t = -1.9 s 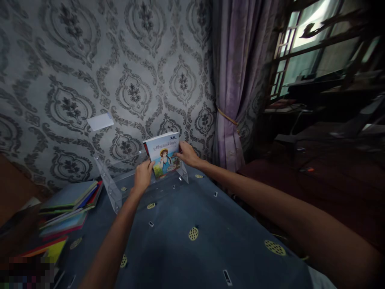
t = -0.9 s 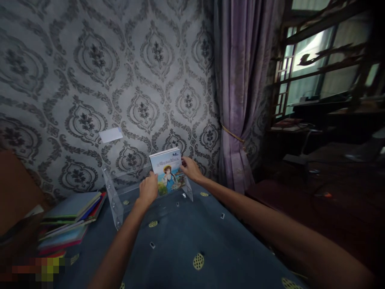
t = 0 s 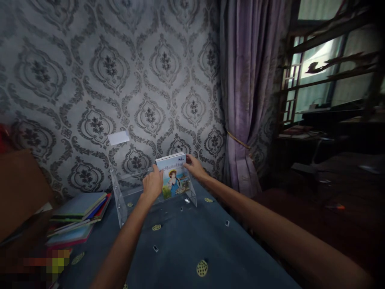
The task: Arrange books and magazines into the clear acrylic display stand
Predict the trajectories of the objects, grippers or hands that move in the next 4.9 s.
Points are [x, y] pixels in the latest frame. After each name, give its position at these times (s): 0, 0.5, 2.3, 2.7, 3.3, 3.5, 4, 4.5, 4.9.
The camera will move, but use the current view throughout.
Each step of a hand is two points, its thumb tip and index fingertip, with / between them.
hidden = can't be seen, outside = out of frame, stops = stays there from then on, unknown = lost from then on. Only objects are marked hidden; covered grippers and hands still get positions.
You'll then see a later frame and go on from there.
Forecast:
left hand: [161, 172]/[155, 168] [160, 171]/[155, 170] [77, 264]/[78, 260] outside/[26, 281] outside/[48, 280] outside/[75, 286] outside outside [123, 280]/[126, 270]
right hand: [184, 165]/[180, 157] [185, 167]/[179, 160] [155, 252]/[152, 248] unknown

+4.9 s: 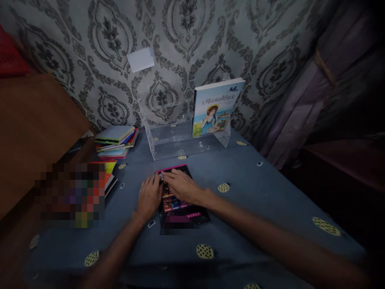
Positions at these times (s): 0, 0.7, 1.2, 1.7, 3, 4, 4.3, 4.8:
pink and black magazine with purple burst cover: [180, 199] [181, 197] [180, 196] [180, 196] [180, 196] [179, 199] [176, 201] [190, 179]
left hand: [160, 183]/[162, 179] [160, 183]/[163, 178] [160, 183]/[163, 179] [161, 182]/[164, 176] [169, 203]/[174, 196] [157, 199]/[153, 186] [169, 203]/[167, 192] [161, 190]/[172, 181]
right hand: [170, 184]/[163, 183] [189, 174]/[183, 174] [189, 173]/[182, 173] [190, 170]/[185, 171] [209, 213]/[203, 221] [206, 212]/[199, 215] [203, 216]/[194, 217] [211, 154]/[196, 170]

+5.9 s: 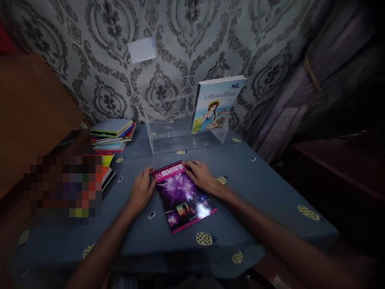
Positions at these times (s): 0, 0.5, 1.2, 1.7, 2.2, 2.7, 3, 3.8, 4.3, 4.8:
pink and black magazine with purple burst cover: [182, 195] [181, 195] [181, 195] [181, 195] [182, 195] [178, 183] [189, 179] [213, 158] [229, 125] [229, 72]
left hand: [156, 178]/[155, 170] [156, 178]/[156, 171] [156, 177]/[156, 172] [156, 177]/[156, 173] [159, 183]/[158, 175] [167, 178]/[166, 172] [174, 171]/[173, 166] [200, 162]/[202, 153] [219, 132]/[220, 128] [206, 94]/[209, 87]
right hand: [185, 170]/[180, 166] [192, 180]/[185, 176] [211, 200]/[204, 197] [218, 213]/[208, 208] [198, 195]/[192, 186] [196, 193]/[189, 180] [201, 175]/[196, 164] [229, 145]/[215, 148] [246, 117]/[234, 118] [245, 71]/[238, 66]

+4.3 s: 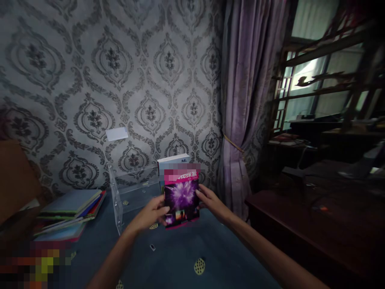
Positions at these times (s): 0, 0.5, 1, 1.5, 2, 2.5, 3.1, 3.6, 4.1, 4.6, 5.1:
pink and black magazine with purple burst cover: [182, 197] [173, 156] [173, 167] [174, 172] [172, 171] [172, 175] stops
left hand: [173, 208]/[177, 198] [162, 170]/[165, 163] [164, 176]/[165, 176] [161, 177]/[161, 179] [162, 177]/[158, 176] [163, 175]/[158, 173] [162, 181]/[158, 180] [164, 182]/[158, 180] [164, 181]/[157, 176] [159, 189]/[156, 183] [134, 264]/[141, 257]
right hand: [193, 189]/[188, 186] [184, 156]/[180, 150] [186, 165]/[183, 161] [186, 168]/[184, 166] [184, 167]/[180, 163] [185, 169]/[181, 162] [185, 172]/[181, 164] [187, 172]/[182, 165] [188, 175]/[183, 168] [191, 186]/[189, 175] [159, 260]/[150, 252]

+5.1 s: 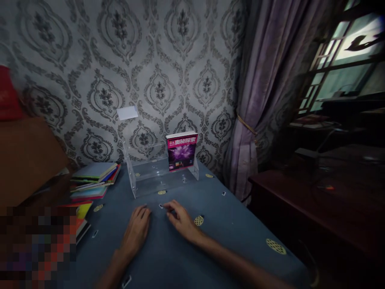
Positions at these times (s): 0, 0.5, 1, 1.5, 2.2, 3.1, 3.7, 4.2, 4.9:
black magazine with orange trim: [39, 241] [39, 241] [39, 241] [39, 241] [39, 241] [39, 241] [39, 241] [39, 241] [25, 243]
left hand: [148, 215]/[153, 211] [146, 215]/[151, 216] [145, 217]/[153, 210] [146, 217]/[153, 213] [165, 173]/[166, 166] [170, 155]/[169, 151] [162, 189]/[165, 179] [97, 214]/[97, 205] [52, 234]/[56, 230]
right hand: [168, 214]/[161, 208] [160, 218]/[159, 216] [170, 202]/[168, 203] [172, 203]/[168, 204] [201, 159]/[201, 158] [192, 140]/[192, 140] [182, 184]/[180, 181] [167, 206]/[165, 205] [165, 207]/[165, 208]

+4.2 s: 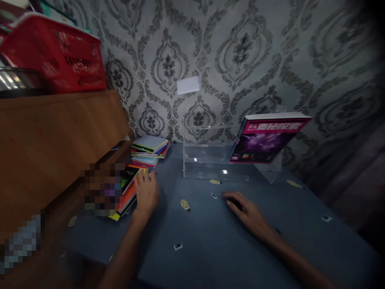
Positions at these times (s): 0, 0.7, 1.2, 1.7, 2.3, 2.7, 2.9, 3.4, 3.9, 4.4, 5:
black magazine with orange trim: [111, 188] [113, 185] [121, 186] [149, 199] [204, 227] [206, 225] [213, 226] stops
left hand: [154, 182]/[154, 174] [125, 185]/[126, 183] [132, 186]/[133, 180] [160, 204]/[163, 196] [225, 221]/[223, 218] [194, 199]/[193, 194] [194, 199]/[193, 194] [194, 198]/[196, 193] [193, 199]/[197, 192] [189, 233]/[201, 227] [186, 231]/[201, 230]
right hand: [228, 201]/[222, 199] [225, 202]/[221, 202] [224, 203]/[223, 204] [225, 203]/[221, 203] [230, 204]/[222, 201] [231, 196]/[226, 192] [226, 191]/[222, 185] [204, 204]/[198, 190] [225, 202]/[219, 192] [225, 202]/[217, 192] [247, 284]/[234, 256]

